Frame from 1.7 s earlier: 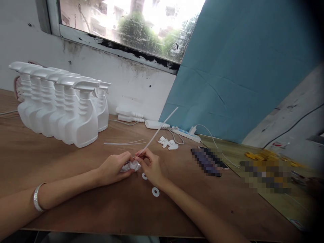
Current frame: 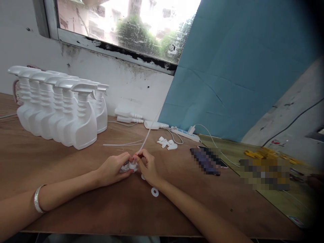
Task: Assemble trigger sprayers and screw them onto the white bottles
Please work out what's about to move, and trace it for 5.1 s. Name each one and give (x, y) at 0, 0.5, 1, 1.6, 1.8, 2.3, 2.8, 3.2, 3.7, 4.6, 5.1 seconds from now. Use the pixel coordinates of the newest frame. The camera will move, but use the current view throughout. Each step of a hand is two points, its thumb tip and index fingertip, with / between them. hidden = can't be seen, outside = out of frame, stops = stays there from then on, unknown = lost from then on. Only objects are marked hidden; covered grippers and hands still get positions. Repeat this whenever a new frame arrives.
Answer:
thin translucent dip tube: (150, 130) (139, 135) (143, 133) (147, 136) (150, 135) (151, 133) (150, 133) (151, 132) (151, 133) hidden hidden
white plastic bottle: (153, 125) (153, 125) (153, 125) (153, 125) (153, 125) (143, 124) (157, 98) (223, 69) (246, 67) (144, 126) (149, 129)
left hand: (131, 169)/(131, 164) (133, 168)/(130, 165) (133, 168)/(134, 167) (132, 171)/(135, 168) (131, 172)/(135, 169) (131, 171)/(135, 169) (131, 172)/(135, 169) (132, 172)/(136, 170) (132, 172)/(136, 169) (135, 172)/(139, 164) (134, 170)/(137, 161)
right hand: (136, 156)/(135, 159) (135, 158)/(134, 158) (141, 150)/(135, 155) (145, 133)/(144, 131) (147, 129)/(147, 124) (144, 130)/(142, 131) (162, 108)/(160, 107) (250, 79)/(275, 72) (276, 80)/(301, 64) (165, 118)/(169, 105) (171, 124)/(161, 100)

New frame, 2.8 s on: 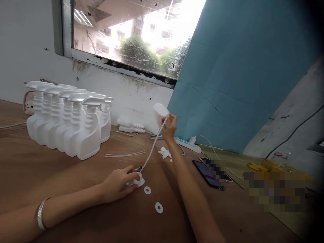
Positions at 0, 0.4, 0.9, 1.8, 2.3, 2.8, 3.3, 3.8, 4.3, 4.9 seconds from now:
white trigger sprayer head: (137, 180) (138, 181) (137, 181) (135, 182) (133, 180) (118, 150) (110, 141) (112, 152) stops
white plastic bottle: (161, 113) (220, 91) (239, 91) (155, 143) (159, 146) (173, 135) (154, 150) (153, 163) (149, 162) (149, 163)
left hand: (135, 185)/(138, 182) (136, 185)/(139, 183) (136, 186)/(140, 182) (139, 185)/(142, 177) (138, 183)/(141, 174) (123, 147)/(118, 145) (116, 138)/(116, 138) (121, 151)/(119, 153) (120, 151)/(118, 152) (121, 151)/(119, 150)
right hand: (164, 120)/(162, 120) (243, 101)/(264, 96) (265, 104)/(283, 93) (171, 134)/(174, 122) (176, 139)/(166, 117) (188, 139)/(186, 110) (164, 161)/(166, 144) (159, 170)/(161, 156) (159, 168)/(160, 154) (160, 167)/(160, 155)

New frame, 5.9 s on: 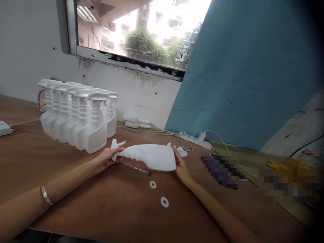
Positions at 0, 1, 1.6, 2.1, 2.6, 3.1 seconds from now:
white plastic bottle: (151, 157) (156, 156) (158, 156) (159, 156) (159, 152) (161, 159)
left hand: (125, 149)/(124, 150) (127, 149)/(126, 148) (128, 150)/(128, 155) (129, 151)/(128, 155) (124, 142)/(128, 147) (124, 143)/(128, 155)
right hand: (168, 160)/(171, 144) (169, 160)/(169, 150) (171, 160)/(171, 151) (173, 156)/(171, 155) (172, 159)/(178, 148) (184, 161)/(184, 161)

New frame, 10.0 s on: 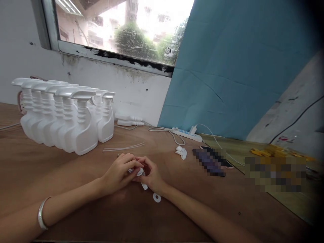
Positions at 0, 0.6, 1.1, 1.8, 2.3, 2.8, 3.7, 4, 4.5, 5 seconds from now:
white trigger sprayer head: (142, 177) (138, 184) (136, 182) (130, 184) (130, 184) (130, 183) (130, 182) (133, 182) stops
white ring gasket: (139, 171) (133, 182) (132, 179) (130, 184) (130, 184) (130, 182) (130, 182) (130, 181) (129, 182) (130, 180)
left hand: (138, 169)/(143, 169) (131, 191)/(132, 182) (132, 188)/(128, 181) (127, 190)/(128, 187) (127, 190)/(131, 186) (127, 189)/(131, 185) (128, 186)/(131, 186) (127, 188)/(128, 183) (128, 187)/(129, 183) (130, 187)/(129, 181)
right hand: (133, 183)/(138, 167) (133, 196)/(131, 180) (133, 192)/(132, 173) (133, 193)/(130, 186) (133, 191)/(131, 186) (133, 190)/(130, 185) (134, 187)/(132, 185) (132, 190)/(134, 178) stops

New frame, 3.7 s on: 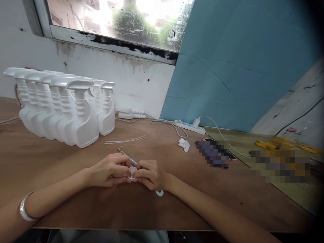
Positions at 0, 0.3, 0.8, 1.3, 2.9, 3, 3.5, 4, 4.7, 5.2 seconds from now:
thin translucent dip tube: (125, 142) (125, 142) (125, 142) (125, 142) (122, 148) (122, 148) (127, 153) (126, 145) (138, 128) (139, 127)
left hand: (130, 179)/(133, 178) (129, 180)/(130, 176) (131, 179)/(131, 175) (133, 180)/(131, 173) (131, 180)/(132, 173) (131, 181)/(131, 173) (131, 179)/(131, 172) (131, 179)/(130, 172) stops
right hand: (136, 179)/(134, 178) (135, 182)/(136, 171) (134, 184)/(136, 170) (134, 182)/(137, 169) (143, 144)/(143, 145) (143, 143)/(143, 144) (139, 154)/(136, 151) (145, 146)/(143, 147) (134, 150)/(132, 148) (135, 150)/(132, 147)

